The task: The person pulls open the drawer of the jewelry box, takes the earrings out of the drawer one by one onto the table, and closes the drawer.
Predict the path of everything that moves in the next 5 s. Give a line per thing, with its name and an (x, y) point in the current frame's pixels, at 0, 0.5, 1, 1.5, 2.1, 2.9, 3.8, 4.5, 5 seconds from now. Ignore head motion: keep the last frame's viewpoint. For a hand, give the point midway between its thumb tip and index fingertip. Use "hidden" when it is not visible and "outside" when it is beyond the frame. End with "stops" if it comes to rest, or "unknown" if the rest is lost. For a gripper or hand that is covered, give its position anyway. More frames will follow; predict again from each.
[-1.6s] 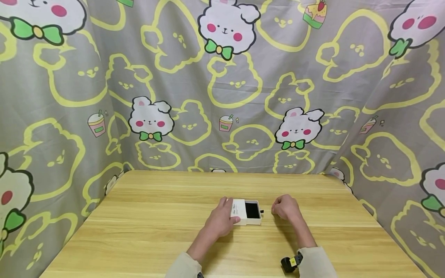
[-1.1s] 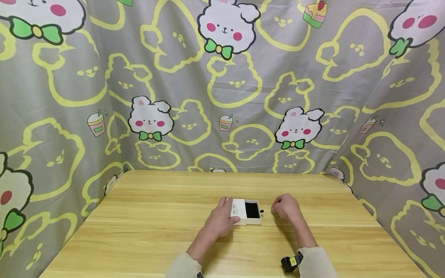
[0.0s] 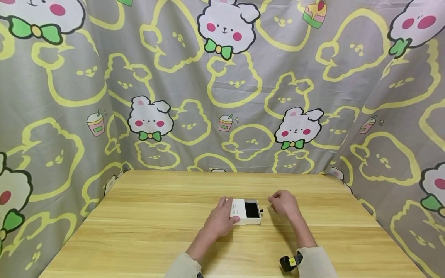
right hand: (272, 202) (265, 203) (260, 206) (258, 208) (259, 209) (258, 209) (256, 208) stops

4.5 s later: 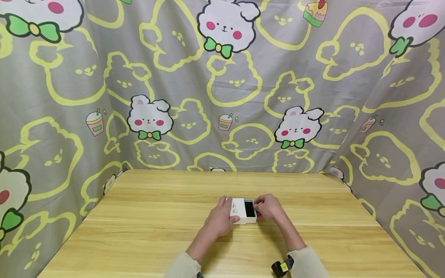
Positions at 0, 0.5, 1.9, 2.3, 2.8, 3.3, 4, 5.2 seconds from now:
right hand: (254, 208) (253, 208) (247, 211) stops

